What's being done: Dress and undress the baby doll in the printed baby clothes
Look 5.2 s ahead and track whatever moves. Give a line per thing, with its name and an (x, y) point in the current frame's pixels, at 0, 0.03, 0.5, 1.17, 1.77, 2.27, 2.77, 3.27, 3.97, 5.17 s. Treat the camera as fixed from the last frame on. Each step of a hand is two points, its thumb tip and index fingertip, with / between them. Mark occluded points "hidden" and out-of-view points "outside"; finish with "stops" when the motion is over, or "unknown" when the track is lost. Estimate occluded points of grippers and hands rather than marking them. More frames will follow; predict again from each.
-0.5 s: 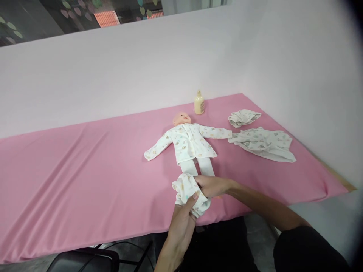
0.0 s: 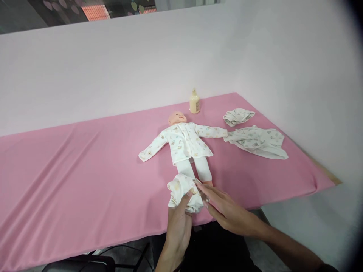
white printed baby pants: (184, 192) (184, 192) (189, 197) (197, 203) (198, 198) (195, 194) (193, 192) (194, 192) (193, 192) (193, 186)
left hand: (192, 191)/(184, 178) (191, 191)/(185, 178) (194, 193)/(193, 183) (200, 197)/(196, 184) (198, 188)/(199, 180) (199, 186)/(199, 175) (198, 186)/(204, 174) (201, 187)/(205, 176) (212, 191)/(210, 179) (203, 196)/(209, 189)
right hand: (207, 206)/(196, 185) (207, 207)/(198, 184) (211, 173)/(211, 167) (201, 173)/(203, 163) (202, 179)/(202, 169) (208, 195)/(203, 189) (208, 212)/(196, 179) (210, 203)/(198, 176) (212, 195)/(202, 181) (211, 198)/(208, 171)

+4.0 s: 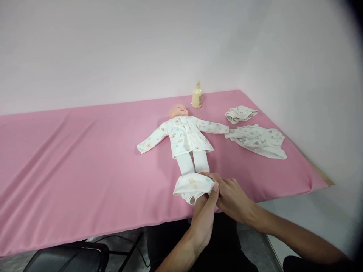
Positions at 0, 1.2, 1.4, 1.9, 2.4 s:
left hand: (213, 186)/(210, 174) (203, 191)/(210, 184) (204, 192)/(208, 178) (202, 209)/(200, 189) (183, 193)/(184, 186)
right hand: (212, 190)/(202, 176) (211, 192)/(208, 167) (208, 187)/(207, 166) (208, 192)/(206, 165) (210, 178)/(206, 163)

